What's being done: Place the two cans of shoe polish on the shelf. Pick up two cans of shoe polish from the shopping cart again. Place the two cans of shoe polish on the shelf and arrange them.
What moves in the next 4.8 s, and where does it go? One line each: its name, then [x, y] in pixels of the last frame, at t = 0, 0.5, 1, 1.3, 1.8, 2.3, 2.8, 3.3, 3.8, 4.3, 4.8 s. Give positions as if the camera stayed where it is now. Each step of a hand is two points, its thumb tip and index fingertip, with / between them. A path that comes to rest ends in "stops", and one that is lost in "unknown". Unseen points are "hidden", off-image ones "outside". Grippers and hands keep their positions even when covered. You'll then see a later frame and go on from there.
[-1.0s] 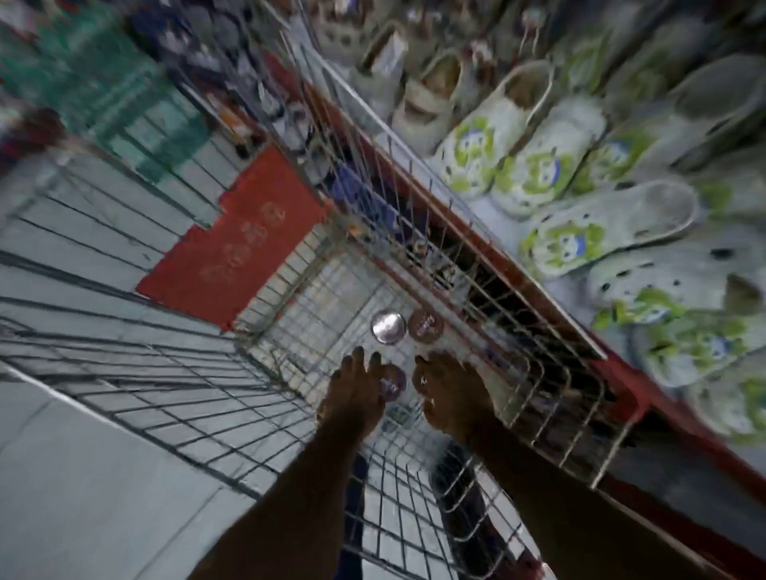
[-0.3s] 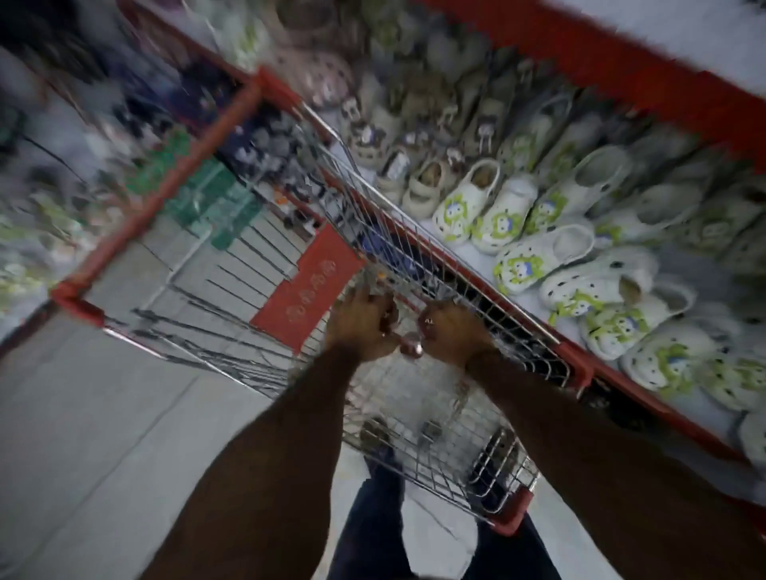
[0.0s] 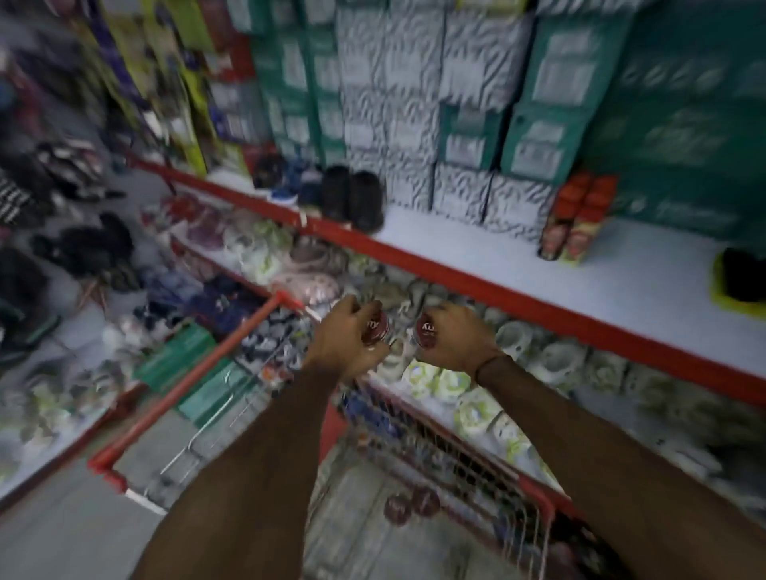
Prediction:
round dark red shoe polish tin: [373, 328] [595, 284] [643, 264] [655, 236] [664, 230] [651, 231] stops
round dark red shoe polish tin: [427, 330] [652, 303] [673, 276] [684, 251] [691, 240] stops
round dark red shoe polish tin: [397, 508] [397, 508] [397, 508] [397, 508] [397, 508] [397, 508] [397, 508] [408, 503] [358, 431] [462, 276] [632, 277]
round dark red shoe polish tin: [425, 502] [425, 502] [425, 502] [425, 502] [425, 502] [425, 502] [425, 502] [413, 474] [397, 438] [510, 262] [661, 290]
left hand: [386, 348]/[378, 310] [617, 311]/[595, 274] [642, 270]/[664, 267] [648, 248]/[676, 231] [653, 247]/[674, 225] [560, 259]/[557, 243] [406, 413]/[404, 403] [400, 522]/[404, 492] [351, 449]/[352, 422] [482, 298]/[472, 266] [655, 280]/[648, 272]
right hand: [415, 352]/[427, 325] [655, 317]/[688, 295] [701, 293]/[694, 282] [700, 268]/[696, 244] [715, 248]/[721, 226] [597, 246]/[603, 228] [423, 434]/[423, 413] [434, 517]/[426, 489] [388, 454]/[397, 422] [515, 285]/[534, 250] [682, 290]/[690, 296]

